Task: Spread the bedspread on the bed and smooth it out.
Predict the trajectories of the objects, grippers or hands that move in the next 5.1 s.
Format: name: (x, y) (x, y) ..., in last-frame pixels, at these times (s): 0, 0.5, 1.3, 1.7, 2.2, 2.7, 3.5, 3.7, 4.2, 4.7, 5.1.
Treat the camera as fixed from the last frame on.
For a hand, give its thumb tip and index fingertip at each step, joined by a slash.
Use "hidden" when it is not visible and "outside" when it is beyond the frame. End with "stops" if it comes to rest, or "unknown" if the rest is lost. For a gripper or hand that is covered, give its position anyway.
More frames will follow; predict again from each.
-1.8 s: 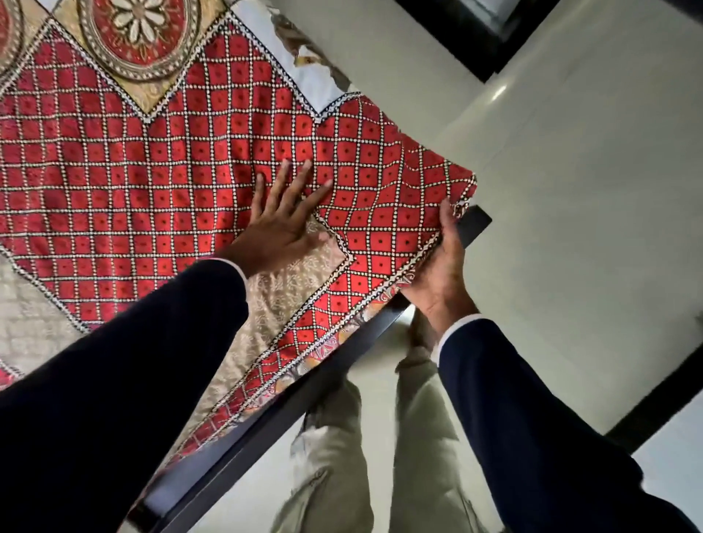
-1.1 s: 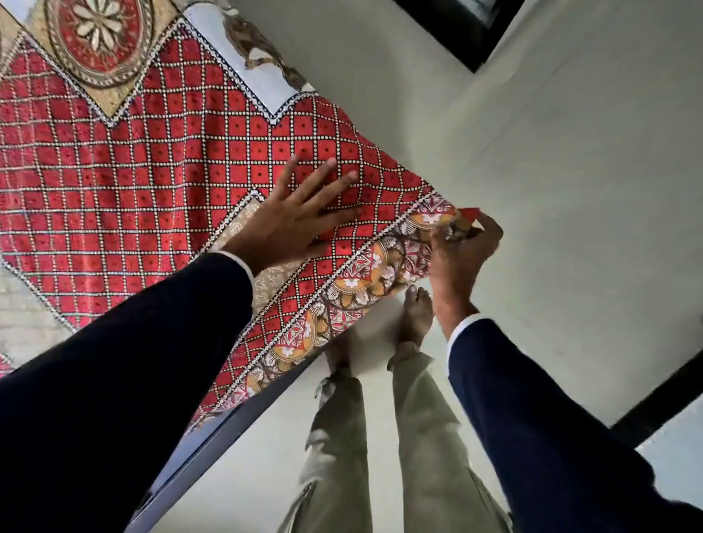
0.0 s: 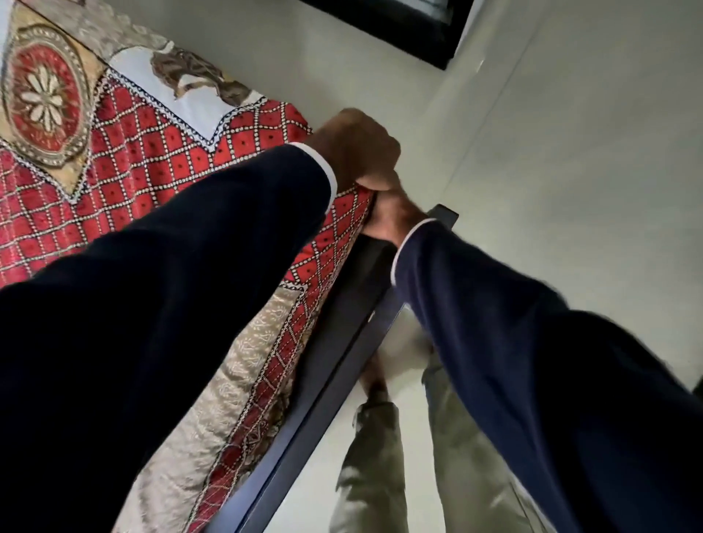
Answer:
red patterned bedspread: (143, 165) (122, 300) (154, 345) (155, 363) (113, 357) (99, 317) (71, 215) (47, 204) (126, 206) (104, 193) outside
left hand: (387, 172)/(364, 166) (257, 325)/(255, 305) (193, 492)/(224, 440) (189, 504)/(203, 453) (178, 520)/(188, 532) (229, 303)/(199, 281) (350, 145)/(321, 149) (347, 132)/(325, 129) (339, 126)/(325, 129) (323, 112)/(317, 120) (106, 37)/(55, 32)
right hand: (357, 164)/(337, 176) (361, 221)/(353, 222) (269, 384)/(261, 381) (276, 375)/(261, 374) (300, 321)/(288, 329) (308, 172)/(334, 156) (387, 128)/(382, 122) (393, 113)/(394, 106) (387, 159)/(384, 171) (346, 144)/(350, 149) (123, 25)/(136, 36)

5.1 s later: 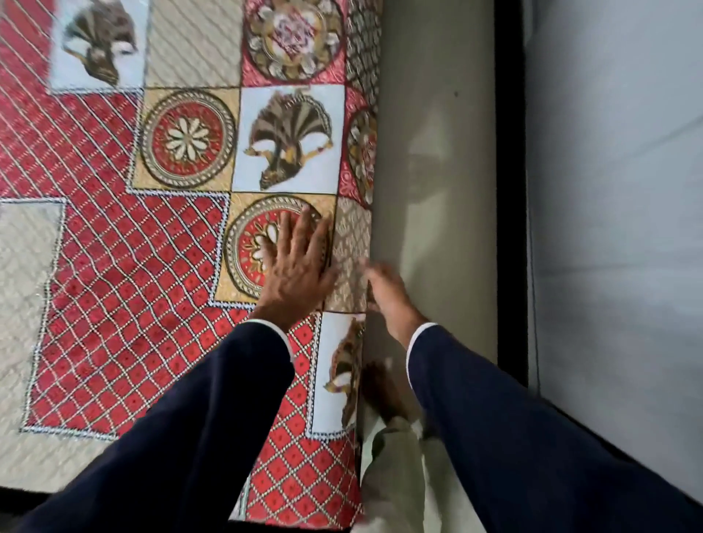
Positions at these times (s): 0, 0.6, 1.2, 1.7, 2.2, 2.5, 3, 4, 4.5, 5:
red patterned bedspread: (181, 220) (184, 138) outside outside outside outside outside outside outside outside
left hand: (339, 262)/(323, 217) (344, 193)/(337, 145) (373, 14)/outside outside outside outside outside outside outside outside
right hand: (359, 259)/(357, 268) (366, 228)/(361, 226) outside outside outside outside outside outside outside outside

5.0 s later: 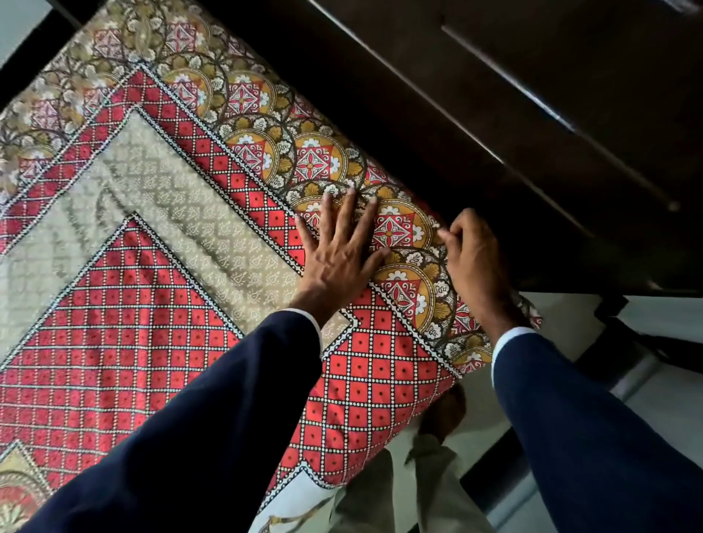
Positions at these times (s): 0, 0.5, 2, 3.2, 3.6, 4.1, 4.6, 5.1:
red patterned bedspread: (187, 275) (236, 239) (283, 226) (82, 379) outside (82, 403) (92, 391) (77, 453)
left hand: (388, 245)/(370, 198) (479, 259)/(467, 250) (509, 288)/(499, 272) (261, 468)/(282, 420) outside/(34, 498) (121, 467)/(92, 426) (118, 475)/(104, 437) outside/(126, 495)
right hand: (445, 233)/(453, 231) (516, 295)/(494, 310) (498, 308)/(488, 315) (385, 440)/(366, 425) (151, 438)/(119, 381) (136, 300)/(109, 262) (180, 505)/(137, 492) (88, 479)/(76, 470)

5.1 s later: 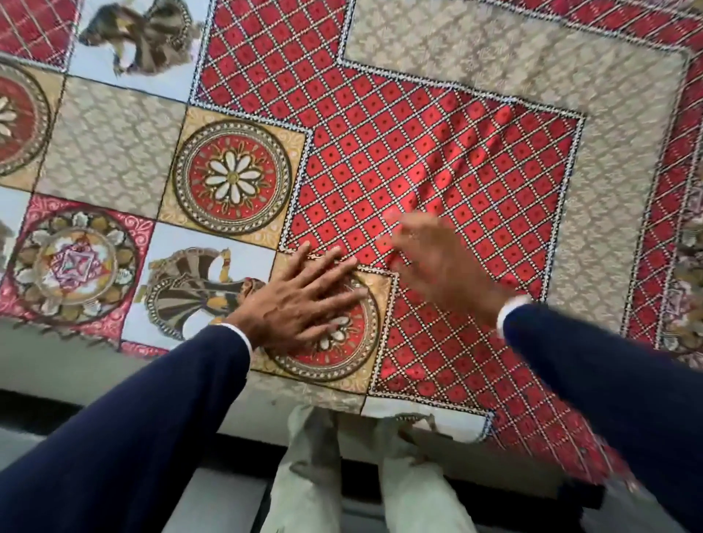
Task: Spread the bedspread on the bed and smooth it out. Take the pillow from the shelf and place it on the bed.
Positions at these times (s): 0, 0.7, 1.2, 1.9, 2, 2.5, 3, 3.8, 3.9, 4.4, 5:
red patterned bedspread: (330, 198) (204, 178) (79, 171) outside outside outside outside outside stops
left hand: (338, 321)/(363, 282) (116, 266)/(70, 238) (10, 277)/outside outside outside outside outside outside outside unknown
right hand: (391, 255)/(381, 234) (239, 420)/(215, 416) (57, 183)/(66, 136) outside outside outside outside outside outside unknown

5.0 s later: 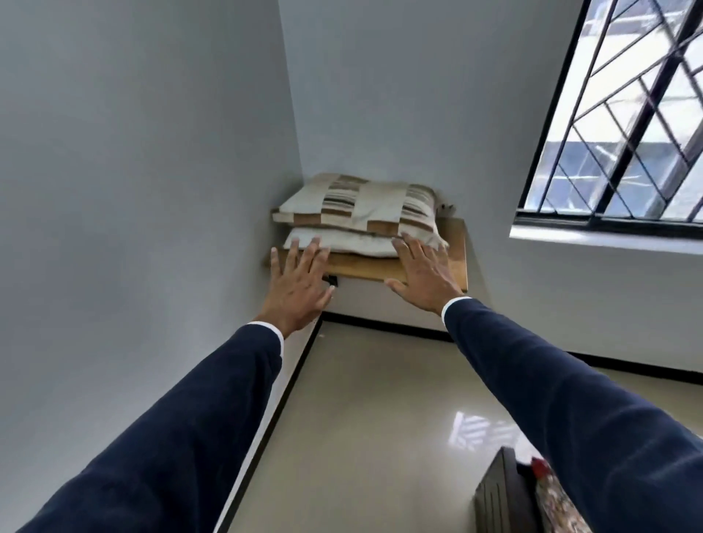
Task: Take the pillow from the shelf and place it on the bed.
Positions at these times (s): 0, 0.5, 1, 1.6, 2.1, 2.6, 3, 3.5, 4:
brown and cream patterned pillow: (362, 207) (362, 207) (362, 207) (359, 208) (375, 187) (489, 196) (595, 213) outside outside
left hand: (332, 287)/(325, 247) (335, 203)/(331, 178) (338, 187)/(334, 172) (350, 209)/(352, 199) (376, 176)/(376, 172) (496, 168)/(499, 163) (603, 185)/(608, 177) outside outside
right hand: (388, 281)/(395, 239) (390, 212)/(397, 184) (396, 192)/(405, 175) (374, 195)/(383, 190) (402, 164)/(405, 167) (562, 201)/(590, 227) outside/(699, 248) outside outside

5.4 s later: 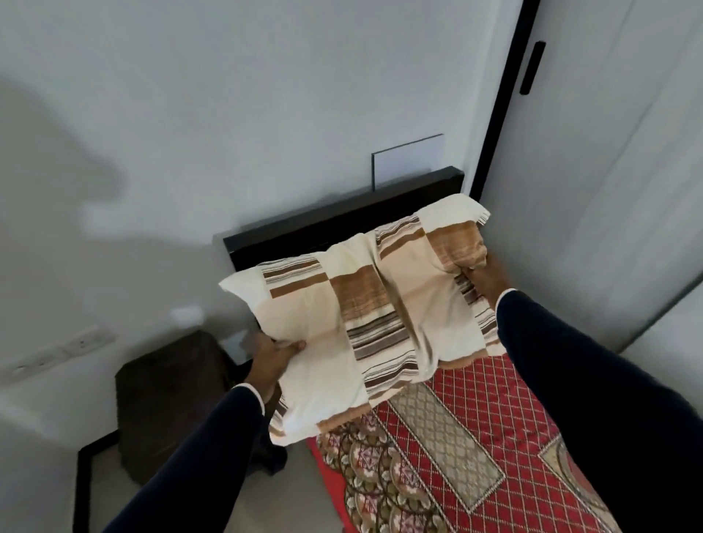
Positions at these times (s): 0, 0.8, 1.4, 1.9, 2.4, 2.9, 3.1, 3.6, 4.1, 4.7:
brown and cream patterned pillow: (368, 308) (389, 286) (389, 286) hidden hidden hidden hidden hidden hidden hidden
left hand: (305, 347)/(290, 336) (309, 305)/(303, 280) outside unknown
right hand: (465, 269)/(465, 264) (359, 295)/(365, 272) outside unknown

